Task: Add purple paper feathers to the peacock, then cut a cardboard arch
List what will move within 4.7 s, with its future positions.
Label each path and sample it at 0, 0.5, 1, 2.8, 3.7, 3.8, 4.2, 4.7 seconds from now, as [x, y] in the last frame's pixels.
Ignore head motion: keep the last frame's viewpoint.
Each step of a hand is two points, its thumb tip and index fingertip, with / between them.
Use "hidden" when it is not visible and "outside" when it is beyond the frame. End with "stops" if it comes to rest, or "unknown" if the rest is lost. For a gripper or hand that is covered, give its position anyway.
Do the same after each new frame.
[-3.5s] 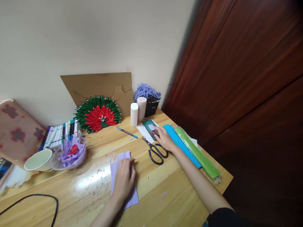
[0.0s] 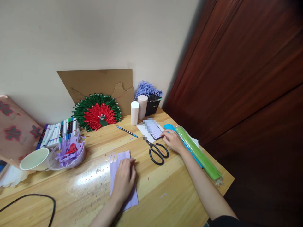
right hand: [165, 137]/[160, 136] [163, 139]/[156, 135] [161, 135]/[158, 128] [159, 150]/[156, 148] [161, 150]/[157, 145] [159, 151]/[155, 147] [152, 159]/[149, 159] [144, 171]/[142, 166]

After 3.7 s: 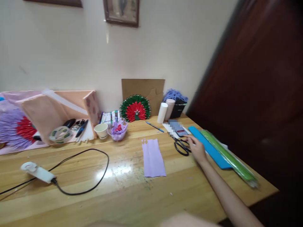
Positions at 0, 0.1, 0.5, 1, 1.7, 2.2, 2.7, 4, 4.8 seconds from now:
purple paper sheet: [153, 158] [153, 158] [153, 158] [154, 161] [152, 160] [142, 134] [202, 123] [191, 124] [191, 124]
right hand: [188, 138]/[183, 136] [185, 138]/[181, 137] [181, 140]/[177, 141] [173, 147]/[171, 145] [148, 148]/[150, 142] [139, 137]/[140, 130] [203, 123]/[202, 121] [195, 136]/[195, 132] [155, 96]/[155, 95]

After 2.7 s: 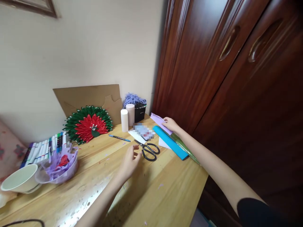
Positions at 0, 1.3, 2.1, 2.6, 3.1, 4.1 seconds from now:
purple paper sheet: [161, 124] [154, 127] stops
cardboard piece with curved cutout: [102, 108] [102, 108] [101, 114] [96, 107] [86, 81] [117, 223]
left hand: [141, 151]/[140, 147] [131, 150]/[132, 146] [72, 128]/[72, 119] [74, 127]/[75, 121] [67, 127]/[65, 120] outside
right hand: [161, 123]/[161, 122] [158, 139]/[157, 134] [113, 106]/[113, 104] [111, 88]/[112, 88] [111, 63]/[118, 64] [134, 145]/[132, 147]

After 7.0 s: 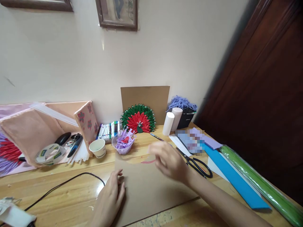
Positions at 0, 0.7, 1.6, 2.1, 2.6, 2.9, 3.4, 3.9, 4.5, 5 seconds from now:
cardboard piece with curved cutout: [151, 189] [151, 189] [151, 189] [151, 189] [153, 184] [152, 188] [163, 174] [164, 162] [157, 160] [149, 159]
left hand: [122, 183]/[122, 172] [124, 185]/[127, 176] [124, 185]/[126, 177] [136, 207]/[134, 178] [128, 186]/[109, 165] [123, 183]/[124, 171] [122, 198]/[129, 197] [110, 167]/[116, 163] [118, 194]/[141, 184] [126, 188]/[129, 171]
right hand: [153, 154]/[147, 150] [146, 131]/[146, 131] [172, 141]/[170, 141] [194, 166]/[196, 164] [182, 169]/[182, 164] [185, 167]/[182, 163] [198, 171]/[197, 170] [207, 172]/[205, 168] unknown

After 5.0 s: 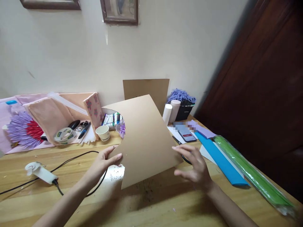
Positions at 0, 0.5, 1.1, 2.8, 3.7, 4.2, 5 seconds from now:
cardboard piece with curved cutout: [144, 139] [152, 160] [153, 155] [140, 153] [149, 166] [145, 160] [145, 160]
blue and black marker pen: [155, 125] [155, 125] [155, 125] [155, 125] [155, 125] [155, 128] [153, 160]
left hand: [124, 155]/[127, 146] [129, 166]/[131, 170] [118, 152]/[126, 164] [115, 157]/[117, 155] [127, 165]/[123, 168] [136, 197]/[141, 176] [147, 175]/[148, 181]
right hand: [174, 169]/[174, 148] [171, 151]/[171, 157] [173, 151]/[176, 154] [173, 150]/[172, 153] [174, 136]/[171, 136] [163, 131]/[162, 131] [148, 166]/[144, 170]

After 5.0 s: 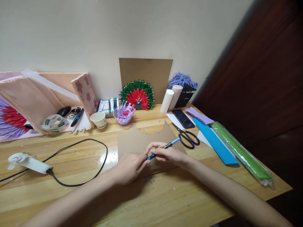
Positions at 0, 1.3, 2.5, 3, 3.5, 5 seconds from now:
blue and black marker pen: [164, 148] [130, 151] [116, 155] [110, 145] [103, 139] [145, 135]
small blue pen cap: [150, 158] [139, 197] [139, 200] [139, 198] [139, 197] [138, 194]
left hand: [150, 162]/[149, 167] [137, 197]/[135, 189] [139, 202]/[134, 196] [139, 202]/[134, 194] [139, 202]/[134, 194] [137, 196]/[135, 191]
right hand: [151, 152]/[146, 157] [138, 164]/[134, 164] [127, 167]/[124, 168] [129, 151]/[127, 152] [135, 140]/[134, 140] [162, 139]/[161, 139]

